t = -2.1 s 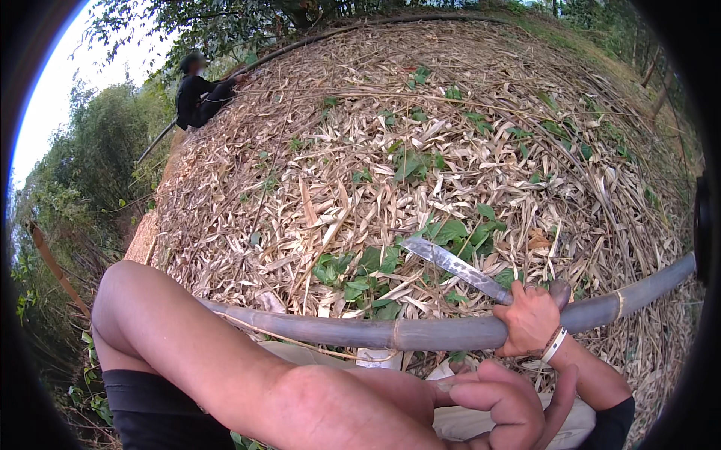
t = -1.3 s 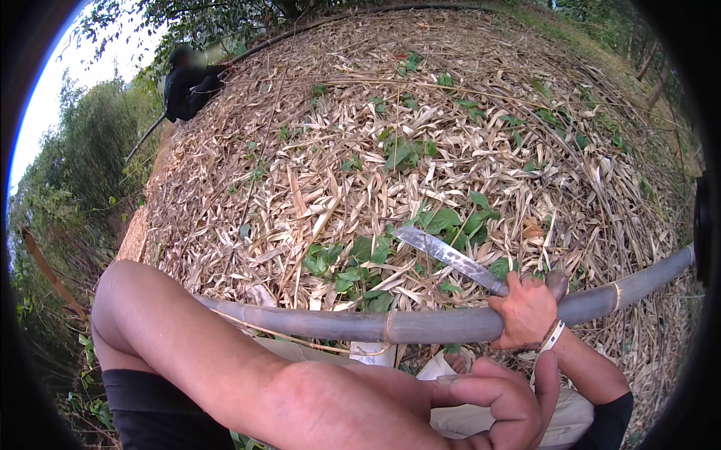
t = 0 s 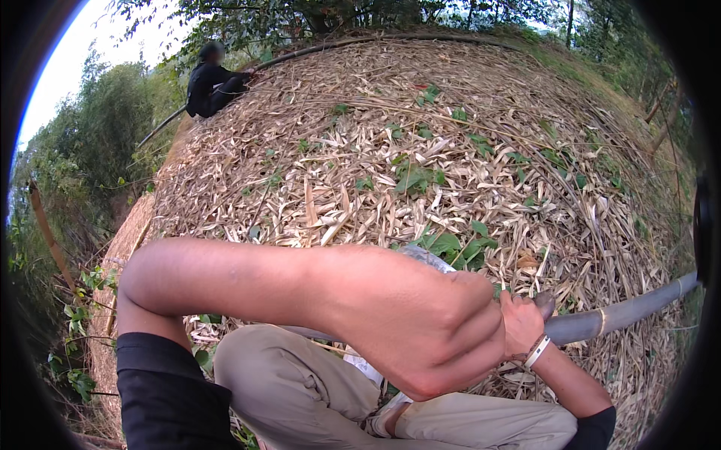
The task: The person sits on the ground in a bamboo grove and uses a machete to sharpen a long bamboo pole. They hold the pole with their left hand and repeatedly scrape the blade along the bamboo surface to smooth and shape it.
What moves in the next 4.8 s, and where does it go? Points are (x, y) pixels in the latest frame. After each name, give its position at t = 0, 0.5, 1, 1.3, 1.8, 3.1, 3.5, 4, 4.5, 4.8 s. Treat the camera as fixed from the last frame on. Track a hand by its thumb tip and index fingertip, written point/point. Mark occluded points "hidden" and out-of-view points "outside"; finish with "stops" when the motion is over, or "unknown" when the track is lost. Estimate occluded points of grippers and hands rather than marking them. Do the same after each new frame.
long bamboo pole: (566, 328) (565, 329) (564, 329) (409, 336) (406, 336) (393, 339) (386, 351) (412, 332) (527, 320) (532, 322)
machete: (437, 263) (489, 300) (479, 295) (469, 287) (466, 287) (466, 283) (463, 293) (493, 281) (590, 262) (570, 277)
left hand: (457, 329)/(456, 314) (444, 328)/(450, 315) (437, 331)/(440, 321) (451, 393)/(436, 387) (475, 368)/(454, 377) (234, 396)/(260, 391) (231, 353)/(233, 349) (262, 329)/(274, 292) (266, 309)/(282, 269) (290, 279)/(318, 234)
right hand: (486, 354)/(490, 324) (483, 355)/(490, 324) (484, 356)/(489, 324) (487, 357)/(493, 327) (487, 356)/(493, 327) (494, 355)/(497, 329) (495, 363)/(498, 338) (522, 353)/(524, 324) (604, 326)/(604, 299) (591, 332)/(582, 301)

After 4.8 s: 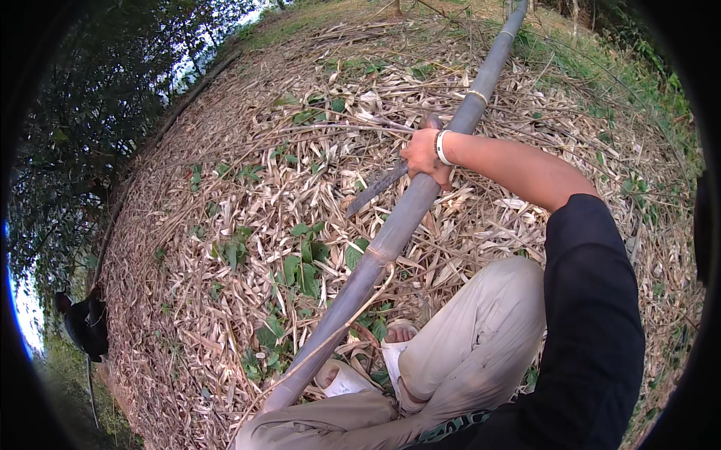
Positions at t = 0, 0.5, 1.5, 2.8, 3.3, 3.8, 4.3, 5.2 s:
long bamboo pole: (385, 247) (390, 238) (379, 212) (378, 218) (382, 220) (378, 223) (383, 224) (380, 230)
machete: (385, 181) (384, 182) (473, 60) (377, 253) (391, 249) (380, 265) (400, 229) (432, 220)
left hand: (236, 401)/(215, 361) (240, 343)/(228, 289) (289, 359)/(286, 331) (290, 364)/(286, 344) (292, 367)/(288, 347) (290, 370)/(285, 349) (290, 370)/(286, 347) (287, 375)/(281, 351)
right hand: (449, 186)/(417, 179) (448, 186)/(415, 177) (492, 118)/(502, 113) (418, 241)/(430, 221) (434, 241)/(447, 222) (423, 249)/(433, 227) (444, 214)/(453, 194) (475, 232)/(481, 215)

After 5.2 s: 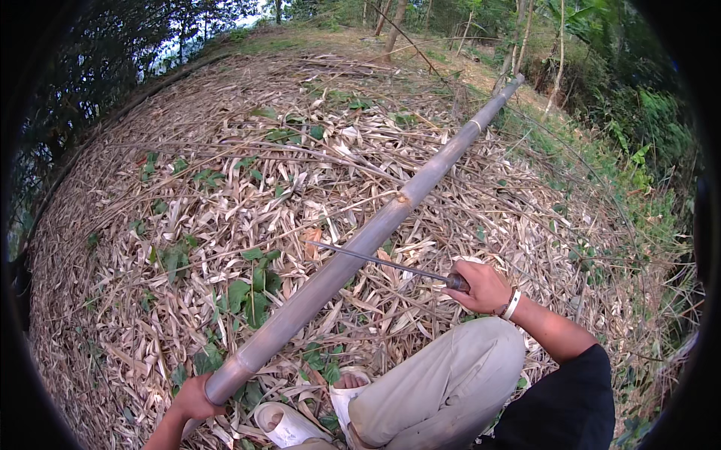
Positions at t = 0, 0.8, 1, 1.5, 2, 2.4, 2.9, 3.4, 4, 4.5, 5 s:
long bamboo pole: (338, 270) (329, 274) (334, 272) (332, 276) (327, 276) (326, 279) (320, 284) (328, 285) (315, 286) stops
machete: (406, 268) (431, 197) (470, 159) (453, 156) (415, 202) (407, 213) (385, 231) (432, 194) (355, 267) (383, 263) (394, 253)
left hand: (225, 412)/(217, 384) (216, 415)/(203, 388) (217, 415)/(204, 389) (218, 415)/(205, 389) (216, 417)/(204, 393) (214, 419)/(202, 394) (214, 419)/(201, 396) (216, 415)/(203, 390) (209, 421)/(205, 398) (210, 425)/(206, 400) (214, 415)/(196, 392)
right hand: (447, 285)/(455, 269) (451, 226)/(450, 214) (456, 203)/(458, 191) (443, 205)/(444, 188) (435, 233)/(433, 219) (430, 241)/(425, 226) (426, 255)/(419, 239) (440, 235)/(437, 219) (398, 284)/(407, 265) (425, 273)/(439, 260) (433, 276)/(446, 264)

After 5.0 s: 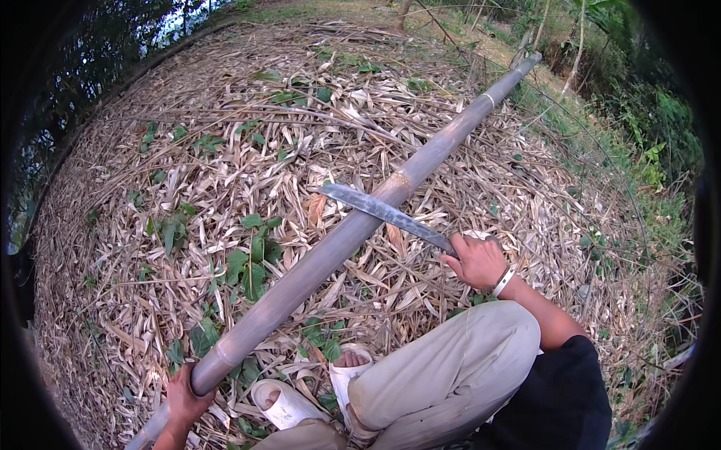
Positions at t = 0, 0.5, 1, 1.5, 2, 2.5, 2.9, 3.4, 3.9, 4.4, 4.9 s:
long bamboo pole: (324, 256) (324, 257) (323, 256) (320, 260) (318, 261) (315, 257) (321, 259) (322, 261) (320, 251) (312, 246) (311, 249)
machete: (408, 224) (379, 226) (412, 205) (404, 236) (412, 236) (427, 211) (412, 234) (416, 223) (373, 272) (384, 226) (371, 228)
left hand: (213, 392)/(195, 368) (213, 386)/(193, 368) (212, 389)/(194, 367) (212, 392)/(197, 369) (206, 398)/(200, 367) (198, 394)/(200, 369) (208, 401)/(207, 372) (214, 390)/(196, 357) (206, 385)/(190, 358) (200, 380)/(191, 346) (198, 384)/(188, 348)
right hand: (448, 251)/(463, 240) (410, 263)/(427, 249) (438, 242)/(453, 239) (442, 259)/(458, 252) (444, 267)/(461, 258) (465, 239)/(482, 235) (455, 258)/(470, 249) (450, 256)/(464, 253) (432, 279)/(437, 264) (446, 247)/(448, 231) (447, 238)/(448, 223)

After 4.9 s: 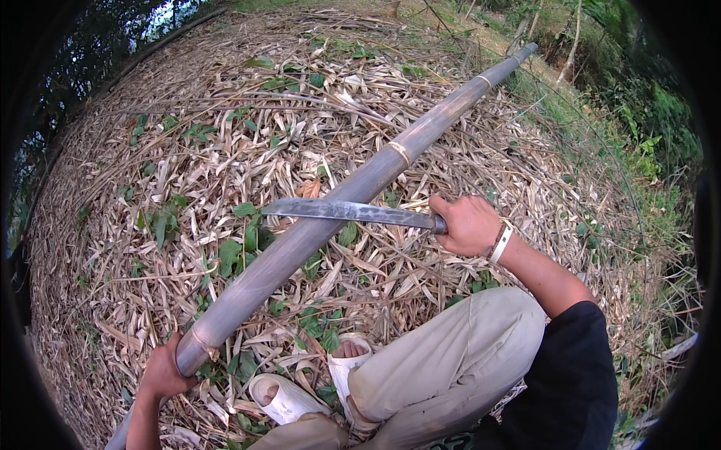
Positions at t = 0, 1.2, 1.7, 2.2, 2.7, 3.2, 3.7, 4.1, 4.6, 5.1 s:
long bamboo pole: (306, 236) (296, 221) (299, 221) (296, 228) (294, 223) (290, 222) (286, 223) (287, 219) (284, 217) (284, 214)
machete: (370, 214) (434, 144) (410, 154) (410, 150) (391, 167) (391, 172) (371, 184) (369, 183) (354, 196) (357, 194)
left hand: (195, 381)/(183, 343) (184, 356)/(184, 324) (183, 358)/(182, 326) (186, 360)/(179, 335) (186, 355)/(176, 331) (186, 351)/(173, 329) (186, 351)/(175, 320) (185, 347)/(174, 322) (186, 349)/(170, 320) (178, 338)/(164, 313)
right hand: (448, 223)/(448, 208) (451, 197)/(455, 186) (452, 200)/(454, 194) (457, 195)/(459, 187) (442, 213)/(440, 199) (432, 218)/(435, 206) (423, 222)/(427, 213) (421, 221)/(421, 205) (409, 220)/(413, 207) (406, 227)/(412, 217)

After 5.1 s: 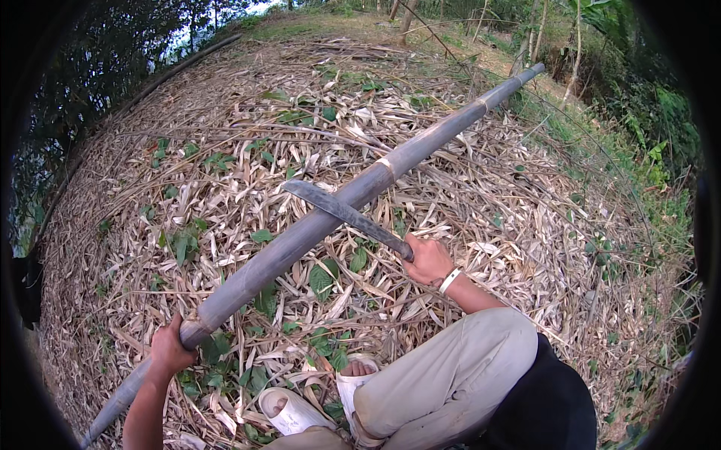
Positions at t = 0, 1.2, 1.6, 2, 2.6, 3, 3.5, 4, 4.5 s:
long bamboo pole: (295, 241) (296, 244) (305, 248) (310, 247) (302, 248) (302, 250) (301, 248) (294, 254) (302, 255)
machete: (363, 223) (381, 212) (409, 190) (426, 177) (358, 232) (387, 210) (365, 232) (366, 234) (387, 217)
left hand: (191, 351)/(179, 327) (196, 359)/(191, 332) (201, 369)/(198, 340) (197, 363)/(179, 336) (193, 363)/(176, 333) (194, 364)/(179, 333) (192, 368)/(181, 341) (193, 374)/(189, 345) (192, 376)/(196, 349)
right hand: (409, 253)/(415, 244) (421, 252)/(424, 238) (436, 241)/(439, 230) (439, 230)/(444, 218) (414, 255)/(417, 245) (426, 253)/(430, 242) (419, 259)/(421, 247) (423, 256)/(428, 247) (424, 255)/(432, 247)

